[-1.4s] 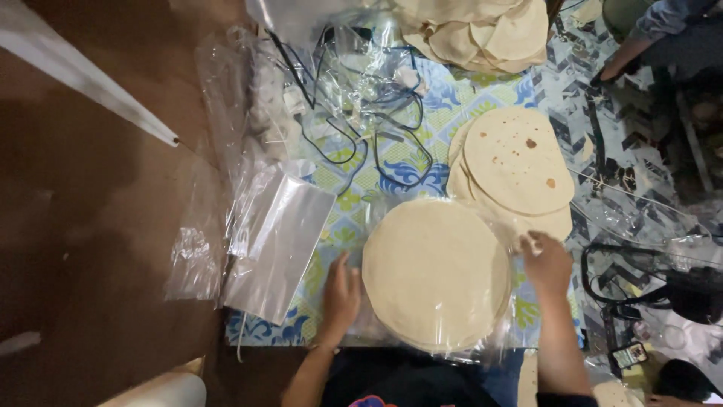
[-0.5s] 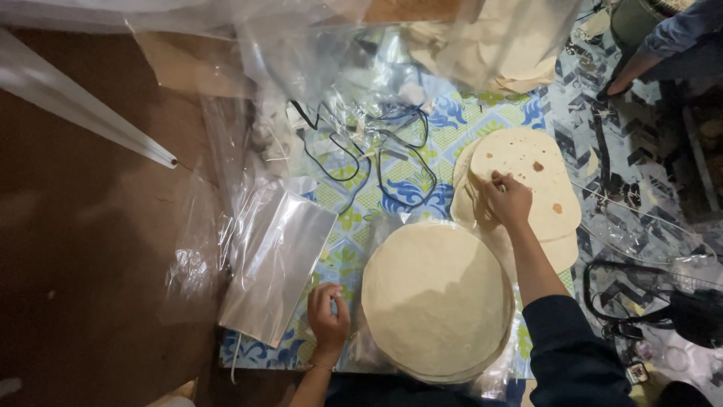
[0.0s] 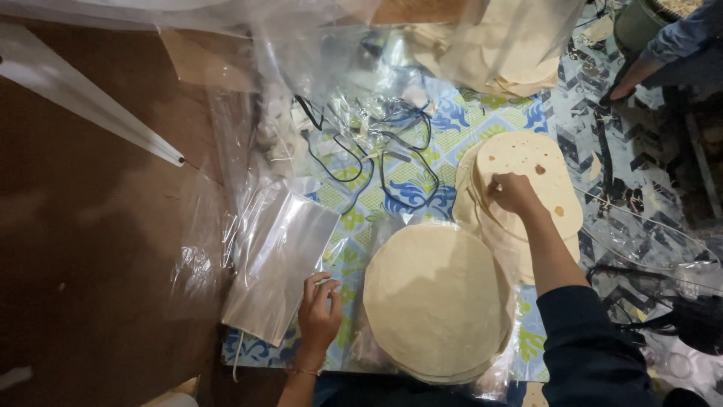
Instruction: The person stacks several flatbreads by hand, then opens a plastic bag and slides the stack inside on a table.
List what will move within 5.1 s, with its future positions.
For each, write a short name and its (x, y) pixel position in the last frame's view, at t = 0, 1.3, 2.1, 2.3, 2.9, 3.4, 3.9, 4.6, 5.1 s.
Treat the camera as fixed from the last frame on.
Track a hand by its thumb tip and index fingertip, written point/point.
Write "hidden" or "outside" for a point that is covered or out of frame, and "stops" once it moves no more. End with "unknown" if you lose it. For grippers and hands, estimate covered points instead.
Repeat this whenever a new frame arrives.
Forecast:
flatbread with dark brown spots: (529, 184) (529, 185) (645, 258) outside (514, 400) (437, 306) stops
clear plastic sheet: hidden hidden hidden hidden hidden hidden (274, 276) (279, 277) (449, 308)
left hand: (335, 290)/(337, 283) (483, 211)/(496, 193) (479, 208)/(478, 211) (493, 223)/(496, 219) (475, 352)/(473, 331) (380, 337)/(390, 324) (383, 349)/(391, 344) (328, 296)/(314, 277) (428, 324)/(427, 313)
right hand: (491, 192)/(491, 188) (499, 193)/(503, 188) outside outside (615, 398)/(608, 349) (480, 355)/(480, 350) (478, 367)/(476, 361) (495, 356)/(496, 349) (467, 342)/(475, 302)

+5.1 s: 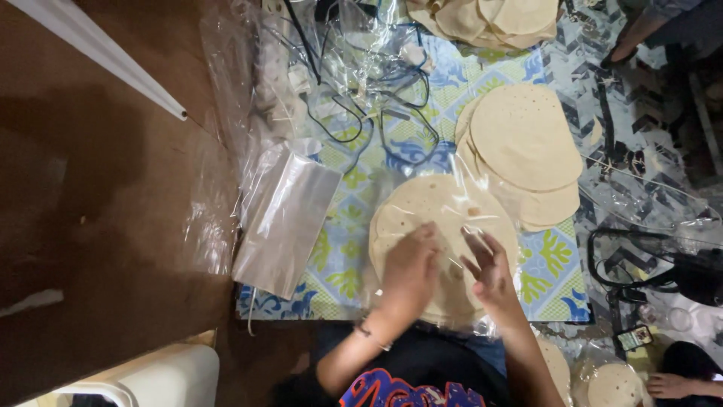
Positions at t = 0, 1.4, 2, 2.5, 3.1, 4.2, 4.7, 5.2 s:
flatbread with tiny speckles: (525, 137) (525, 137) (525, 137) (525, 137) (529, 143) (628, 302) (504, 212) (441, 238)
clear plastic sheet: (452, 232) (445, 248) (441, 254) (439, 250) (439, 254) (439, 254) (439, 254) hidden
left hand: (433, 256)/(432, 245) (384, 275)/(370, 258) (375, 299)/(360, 291) (417, 249)/(403, 220) (352, 252)/(347, 240) (424, 284)/(413, 246) (426, 240)/(434, 226) (401, 300)/(408, 280)
right hand: (471, 272)/(478, 236) (509, 293)/(529, 259) (509, 314)/(530, 292) (475, 236)/(497, 214) (482, 164)/(491, 157) (604, 300)/(600, 288) (566, 207)/(571, 205) (496, 288)/(496, 274)

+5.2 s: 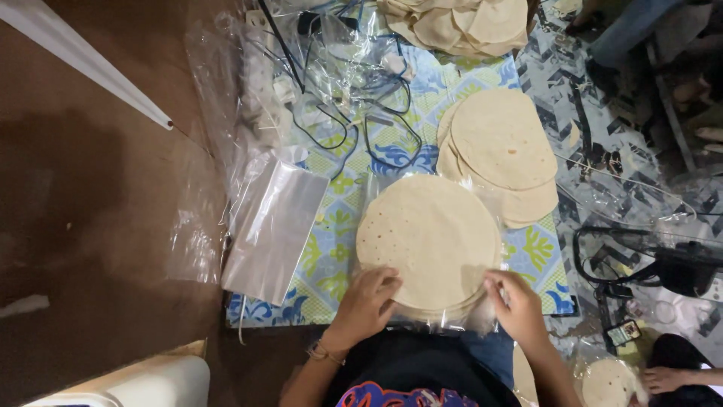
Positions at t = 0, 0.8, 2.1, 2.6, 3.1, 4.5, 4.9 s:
clear plastic sheet: (276, 232) (276, 232) (431, 245) (444, 256) (436, 253) (426, 236) (426, 236)
left hand: (392, 304)/(398, 283) (407, 297)/(409, 290) (461, 328)/(462, 293) (406, 246)/(399, 229) (368, 249)/(359, 245) (349, 269)/(339, 251) (341, 269)/(338, 260)
right hand: (485, 288)/(485, 275) (488, 243)/(499, 243) (472, 278)/(461, 255) (512, 254)/(499, 249) (507, 255)/(511, 248) (493, 199)/(500, 183) (479, 161)/(482, 155)

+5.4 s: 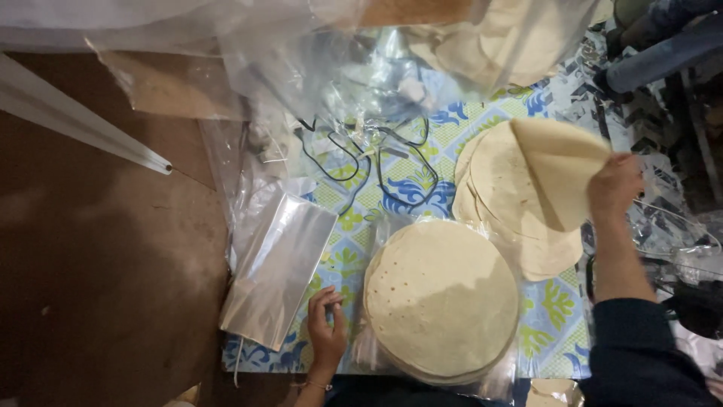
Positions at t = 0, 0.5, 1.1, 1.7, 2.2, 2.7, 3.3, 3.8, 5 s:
flatbread with one orange spot: (561, 170) (685, 178) (546, 356) outside (495, 406) (565, 356) (650, 369) (688, 185) (520, 199)
flatbread with several small orange spots: hidden hidden hidden outside outside (438, 404) (471, 395) outside (442, 306)
left hand: (337, 303)/(338, 296) (408, 288)/(416, 275) outside (475, 403)/(483, 389) (449, 361)/(461, 353) (382, 324)/(393, 315) (386, 326)/(391, 314) outside (399, 265)/(371, 239)
right hand: (611, 161)/(622, 156) outside (583, 321)/(580, 295) (495, 378)/(505, 357) (542, 356)/(549, 347) (687, 355)/(679, 349) outside outside (490, 291)/(500, 283)

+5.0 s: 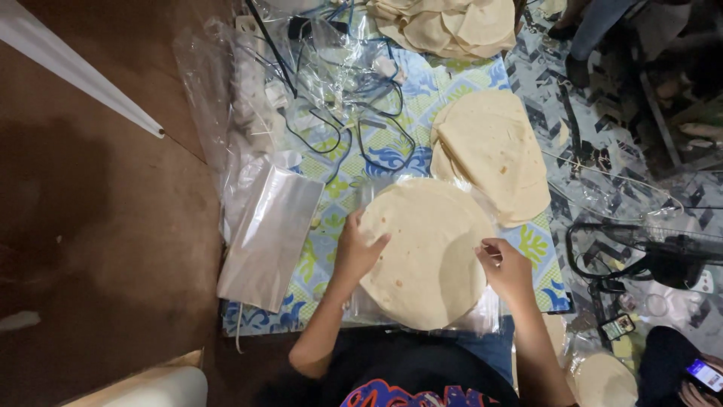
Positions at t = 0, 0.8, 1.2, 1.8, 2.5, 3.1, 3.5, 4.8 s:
clear plastic sheet: (269, 237) (269, 237) (270, 242) (269, 239) (228, 190) (363, 246) (387, 272) (432, 264)
left hand: (387, 233)/(359, 212) (381, 262)/(363, 237) (292, 247)/(263, 236) (282, 245)/(277, 238) (164, 194)/(163, 187) (304, 248)/(298, 243) (430, 292)/(409, 262) (381, 269)/(378, 262)
right hand: (474, 250)/(484, 242) (492, 255)/(505, 251) (503, 263)/(524, 249) (513, 262)/(528, 248) (464, 261)/(465, 249) (431, 268)/(421, 260) (419, 268)/(432, 278) (471, 267)/(485, 277)

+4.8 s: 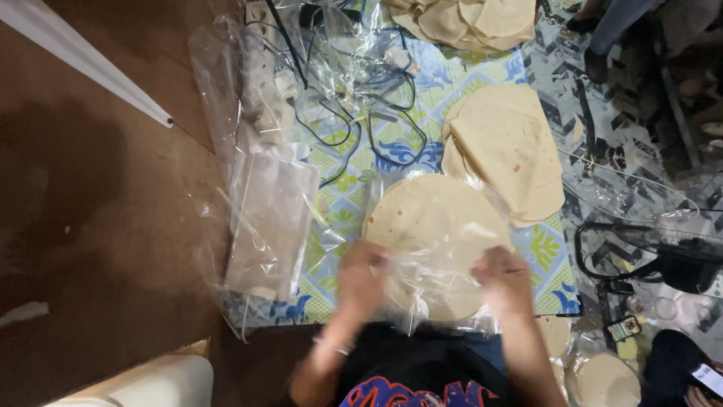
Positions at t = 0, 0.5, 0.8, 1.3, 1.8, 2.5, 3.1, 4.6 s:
flatbread with one orange spot: (505, 151) (505, 151) (505, 151) (505, 151) (505, 151) (505, 151) (505, 162) (438, 245)
clear plastic sheet: (441, 260) (514, 259) (499, 275) (437, 237) (436, 249) (435, 246) (436, 256) (436, 256)
clear plastic sheet: (288, 254) (244, 221) (233, 215) stops
left hand: (388, 262)/(385, 255) (252, 238)/(242, 216) (402, 272)/(364, 211) (368, 231)/(356, 209) (367, 279)/(353, 252) (414, 246)/(403, 216) (379, 243)/(378, 230) (388, 258)/(378, 236)
right hand: (479, 265)/(493, 275) (585, 253)/(554, 248) (560, 293)/(512, 287) (494, 216)/(504, 225) (495, 284)/(515, 259) (466, 244)/(477, 218) (542, 162)/(552, 171) (495, 232)/(509, 217)

